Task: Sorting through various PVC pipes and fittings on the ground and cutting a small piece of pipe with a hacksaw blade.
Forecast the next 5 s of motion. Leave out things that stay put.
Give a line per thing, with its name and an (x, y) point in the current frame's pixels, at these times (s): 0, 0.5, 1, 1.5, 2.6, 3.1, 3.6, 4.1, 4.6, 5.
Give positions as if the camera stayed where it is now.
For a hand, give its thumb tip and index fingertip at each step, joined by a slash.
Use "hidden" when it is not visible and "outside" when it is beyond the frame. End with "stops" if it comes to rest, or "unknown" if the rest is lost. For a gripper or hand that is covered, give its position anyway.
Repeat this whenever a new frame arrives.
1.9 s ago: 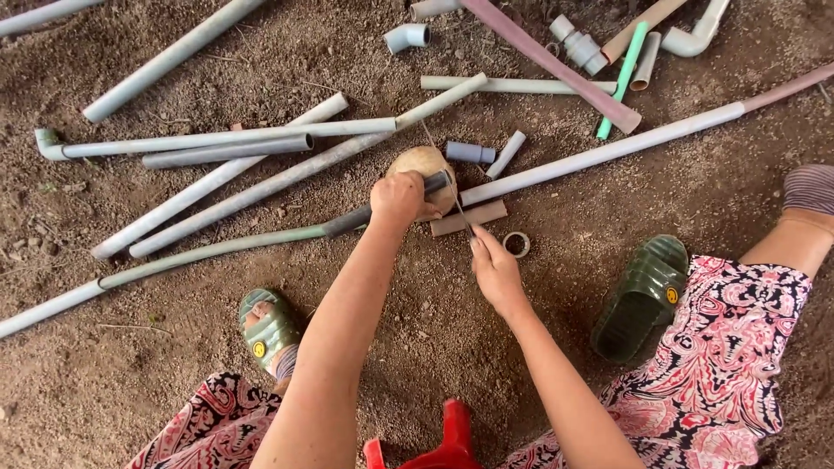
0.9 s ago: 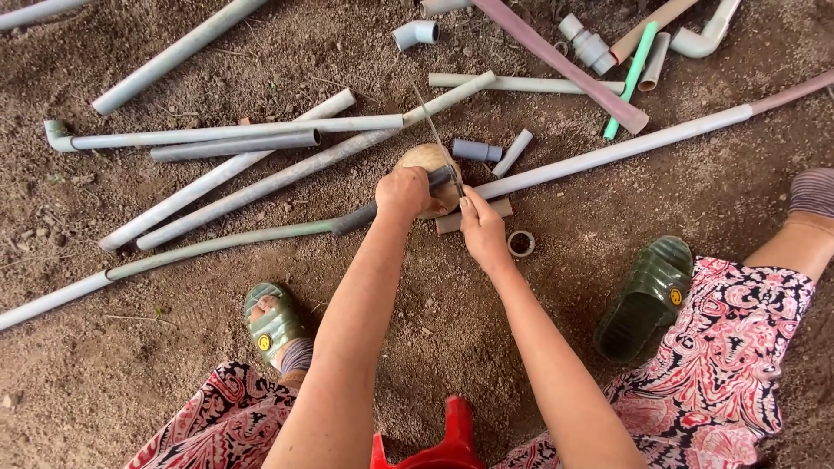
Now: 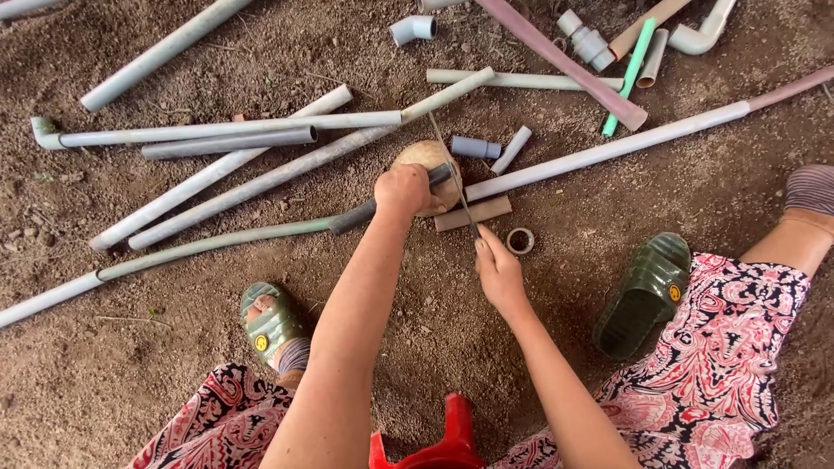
hacksaw blade with black handle: (456, 180) (441, 144) (461, 189) (465, 203) (444, 151) (469, 206) (449, 169) (441, 141) (456, 177) (466, 206)
left hand: (443, 212)/(411, 180) (439, 195)/(413, 178) (442, 212)/(413, 179) (442, 210)/(413, 182) (440, 211)/(411, 180) (441, 210)/(412, 179) (441, 210)/(411, 180) (435, 200)/(409, 179) (440, 209)/(412, 181) (441, 211)/(411, 182)
right hand: (481, 244)/(476, 229) (464, 195)/(462, 184) (488, 248)/(483, 234) (487, 260)/(482, 246) (471, 208)/(467, 194) (498, 265)/(492, 250) (473, 228)/(468, 214) (460, 196)/(458, 182) (479, 237)/(477, 223) (488, 257)/(483, 242)

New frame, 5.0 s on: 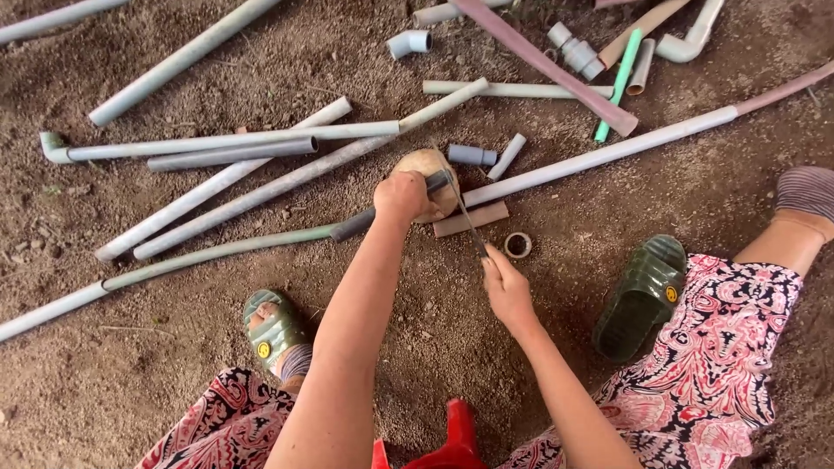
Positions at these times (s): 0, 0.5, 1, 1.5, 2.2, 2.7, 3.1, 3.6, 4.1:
hacksaw blade with black handle: (464, 212) (440, 154) (442, 153) (452, 177) (450, 176) (469, 218) (443, 160) (445, 159) (454, 183)
right hand: (487, 262)/(482, 248) (461, 203)/(461, 191) (465, 216)/(460, 203) (474, 235)/(472, 220) (474, 234)/(472, 219) (494, 275)/(490, 259) (463, 213)/(462, 201) (469, 221)/(464, 209) (476, 241)/(476, 225)

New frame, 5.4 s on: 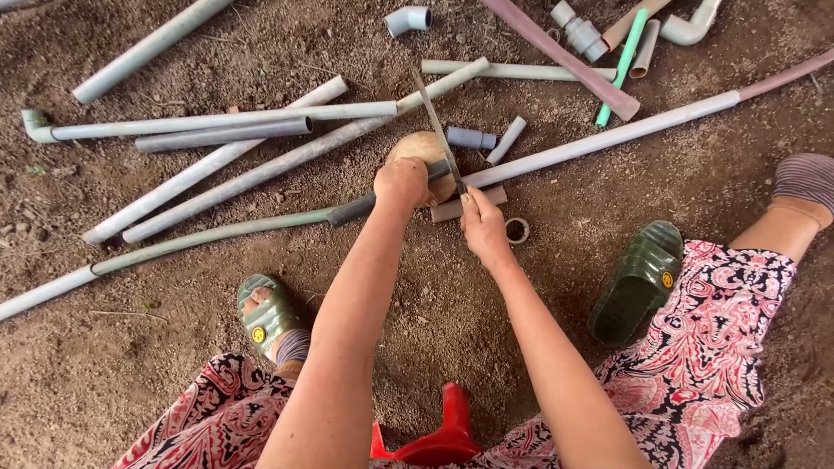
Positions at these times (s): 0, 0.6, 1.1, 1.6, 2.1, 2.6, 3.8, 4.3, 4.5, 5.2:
hacksaw blade with black handle: (443, 138) (457, 184) (468, 201) (452, 168) (437, 140) (443, 136) (450, 171) (465, 199) (450, 171) (447, 151)
right hand: (467, 197)/(465, 189) (476, 241)/(477, 225) (491, 263)/(488, 246) (469, 232)/(469, 216) (463, 199)/(465, 183) (463, 200)/(461, 190) (472, 225)/(473, 210) (487, 257)/(484, 241) (472, 228)/(470, 210) (469, 216)/(465, 206)

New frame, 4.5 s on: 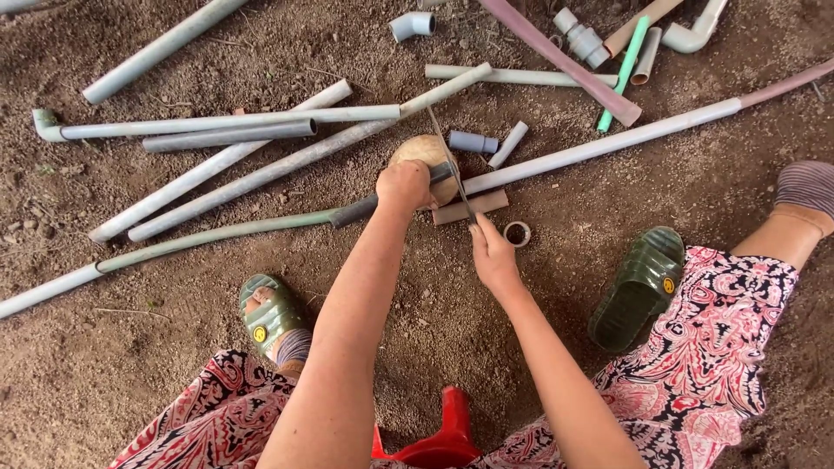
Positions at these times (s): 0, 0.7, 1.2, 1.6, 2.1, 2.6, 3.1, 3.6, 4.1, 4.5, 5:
hacksaw blade with black handle: (453, 171) (451, 151) (451, 156) (468, 202) (446, 150) (487, 196) (474, 194) (466, 197) (443, 137) (466, 199) (445, 145)
right hand: (474, 227)/(473, 210) (471, 216)/(468, 206) (467, 211)/(466, 196) (489, 261)/(487, 246) (467, 210)/(466, 197) (498, 263)/(495, 256) (494, 248)/(492, 232) (490, 253)/(484, 242) (463, 193)/(460, 183) (491, 259)/(487, 245) (460, 194)/(456, 183)

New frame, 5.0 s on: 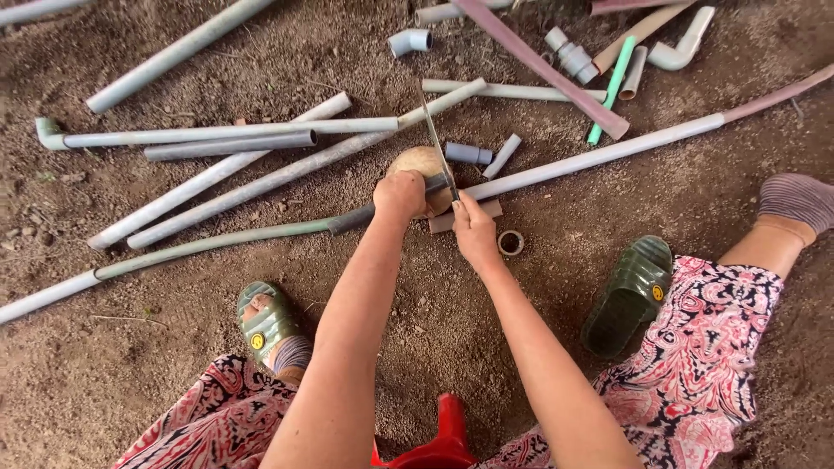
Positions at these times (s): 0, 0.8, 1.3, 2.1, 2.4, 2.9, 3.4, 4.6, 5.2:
short dark gray PVC pipe: (388, 203) (288, 225) (213, 212) (231, 237) (234, 245) (235, 265) (213, 207) (302, 165) (331, 159)
hacksaw blade with black handle: (442, 155) (480, 219) (445, 295) (440, 289) (440, 289) (452, 280) (447, 293) (460, 113) (449, 171)
left hand: (418, 197)/(411, 189) (398, 237)/(364, 205) (342, 204)/(307, 169) (343, 219)/(320, 188) (348, 232)/(316, 205) (354, 252)/(328, 234) (298, 199)/(269, 177) (380, 116)/(362, 108) (416, 120)/(394, 114)
right hand: (456, 202)/(452, 191) (484, 264)/(465, 263) (457, 333)/(440, 329) (439, 322)/(425, 323) (441, 313)/(422, 316) (449, 316)/(431, 320) (455, 346)/(441, 319) (492, 205)/(486, 159) (484, 241)/(471, 205)

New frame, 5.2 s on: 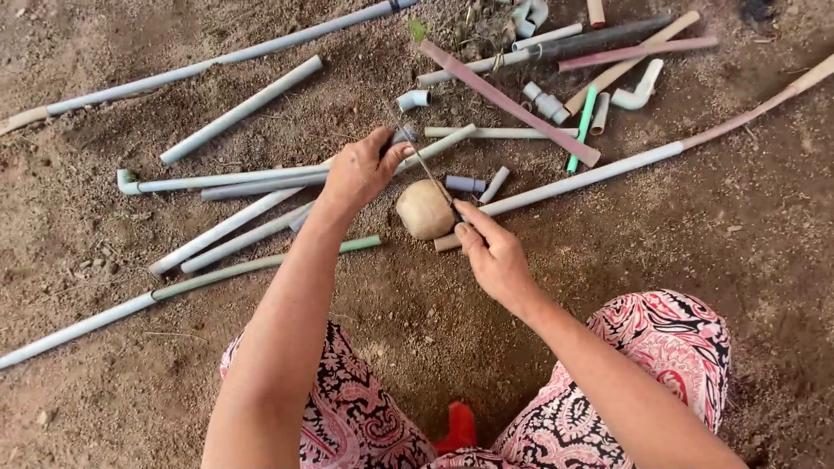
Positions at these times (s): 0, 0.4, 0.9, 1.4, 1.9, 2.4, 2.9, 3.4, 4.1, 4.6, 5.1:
short dark gray PVC pipe: (352, 179) (346, 177) (343, 178) (346, 181) (356, 186) (362, 188) (378, 200) (373, 192) (365, 189) (388, 202) (373, 191)
hacksaw blade with black handle: (434, 179) (438, 179) (435, 188) (439, 188) (442, 175) (437, 156) (453, 164) (446, 152) (447, 178) (464, 172) (453, 174)
left hand: (411, 148)/(397, 146) (410, 147)/(395, 143) (407, 147)/(392, 141) (413, 152)/(398, 141) (421, 158)/(405, 148) (425, 162)/(407, 146) (446, 183)/(432, 163) (440, 174)/(424, 152) (436, 176)/(422, 159) (448, 187)/(436, 168) (440, 181)/(424, 163)
right hand: (461, 227)/(452, 204) (467, 234)/(459, 211) (466, 250)/(459, 225) (472, 247)/(464, 225) (470, 238)/(462, 212) (470, 233)/(463, 208) (476, 224)/(471, 201) (479, 230)/(472, 208) (475, 237)/(469, 216) (482, 229)/(477, 212) (479, 236)/(474, 217)

